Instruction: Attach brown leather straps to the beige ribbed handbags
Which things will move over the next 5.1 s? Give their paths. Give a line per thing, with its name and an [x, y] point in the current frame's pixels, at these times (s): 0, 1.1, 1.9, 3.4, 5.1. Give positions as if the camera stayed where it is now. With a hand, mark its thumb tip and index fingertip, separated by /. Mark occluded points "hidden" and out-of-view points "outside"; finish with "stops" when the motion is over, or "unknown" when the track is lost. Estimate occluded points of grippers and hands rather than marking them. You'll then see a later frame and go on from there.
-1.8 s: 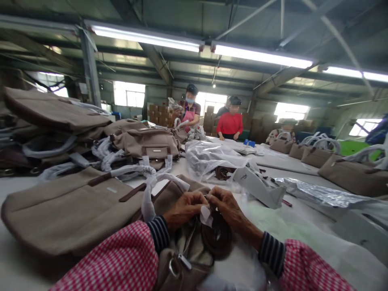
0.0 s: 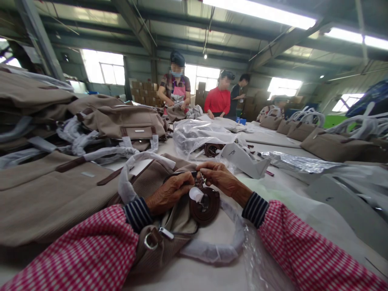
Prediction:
beige ribbed handbag: [168, 210] [168, 211] [167, 211] [167, 214] [159, 181]
left hand: [194, 186]/[191, 190] [192, 176]/[189, 179] [188, 168]/[185, 173] [192, 183]/[194, 185] [192, 174]/[190, 174]
right hand: [200, 170]/[197, 170] [194, 169]/[193, 168] [194, 170]/[193, 169] [193, 176]/[195, 175] unknown

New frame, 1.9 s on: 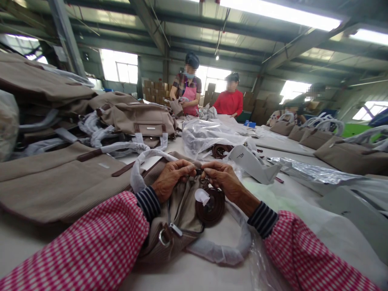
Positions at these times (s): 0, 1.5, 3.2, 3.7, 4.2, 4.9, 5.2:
beige ribbed handbag: [176, 207] [175, 209] [169, 177] [175, 212] [174, 207] [177, 207] [178, 206]
left hand: [198, 167]/[194, 172] [200, 182]/[202, 184] [202, 174]/[199, 173] [202, 176]/[204, 176] [203, 177]/[204, 181] [203, 176]/[200, 176] [203, 177]/[198, 179]

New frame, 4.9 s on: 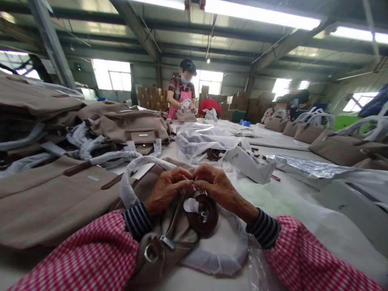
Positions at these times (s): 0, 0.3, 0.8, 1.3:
left hand: [195, 181]/[193, 181] [195, 183]/[191, 185] [197, 186]/[193, 188] [170, 208]/[178, 204]
right hand: [193, 184]/[194, 179] [191, 183]/[195, 177] [193, 185]/[195, 179] [218, 231]/[208, 229]

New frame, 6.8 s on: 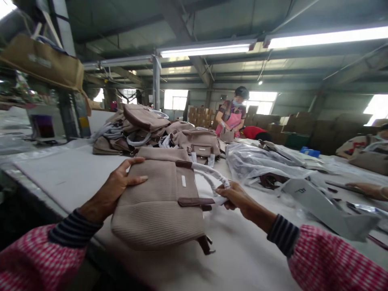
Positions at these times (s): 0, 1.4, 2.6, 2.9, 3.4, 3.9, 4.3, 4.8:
beige ribbed handbag: [161, 200] [190, 221] [202, 231] [196, 235] [204, 216] [207, 208] [210, 206] [202, 231]
right hand: [216, 190]/[219, 194] [209, 214]/[204, 199] [243, 230]/[236, 236] [231, 214]/[229, 215] [220, 203]/[221, 204] [222, 201]/[222, 203] [218, 201]/[219, 200] [218, 203]/[214, 201]

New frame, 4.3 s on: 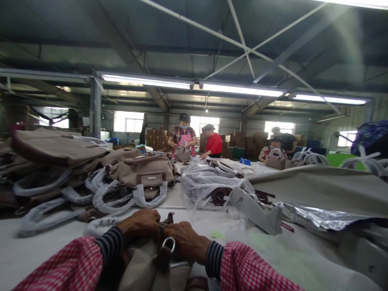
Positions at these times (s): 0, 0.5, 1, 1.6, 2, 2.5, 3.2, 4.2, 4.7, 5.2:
beige ribbed handbag: [155, 259] outside outside outside outside outside outside outside outside outside
small green packet: [216, 235] [216, 235] [216, 235] [216, 235] [216, 235] [216, 235] [216, 229] [169, 256] hidden hidden
left hand: [157, 234]/[154, 232] [150, 246]/[155, 235] [152, 245]/[152, 237] [163, 231]/[170, 227] [168, 271]/[171, 287] outside/[171, 286] outside [162, 280]/[172, 283] [162, 280]/[165, 285] [160, 272]/[157, 287]
right hand: [165, 245]/[167, 243] [165, 249]/[162, 248] [164, 247]/[161, 250] outside [183, 286]/outside [177, 287]/outside [210, 237]/[210, 238] [165, 262]/[170, 261] [158, 250]/[160, 250] [175, 255]/[167, 260]

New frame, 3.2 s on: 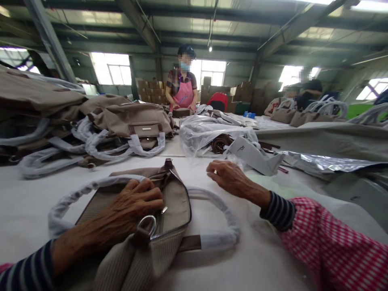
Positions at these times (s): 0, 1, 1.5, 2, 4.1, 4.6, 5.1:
beige ribbed handbag: [141, 226] [145, 232] [140, 230] [139, 234] [154, 224] [155, 229] [146, 228]
small green packet: [215, 172] [170, 192] hidden hidden hidden hidden hidden
left hand: [156, 216]/[159, 219] [163, 209]/[173, 211] [162, 210]/[165, 213] [159, 205]/[158, 215] [158, 189]/[168, 188] [171, 188]/[173, 189] [169, 188]/[170, 191]
right hand: [208, 178]/[208, 179] [166, 197]/[170, 196] [159, 188]/[160, 189] [173, 192]/[166, 196] [171, 193]/[173, 192] [173, 192]/[173, 191] [228, 183]/[228, 186]

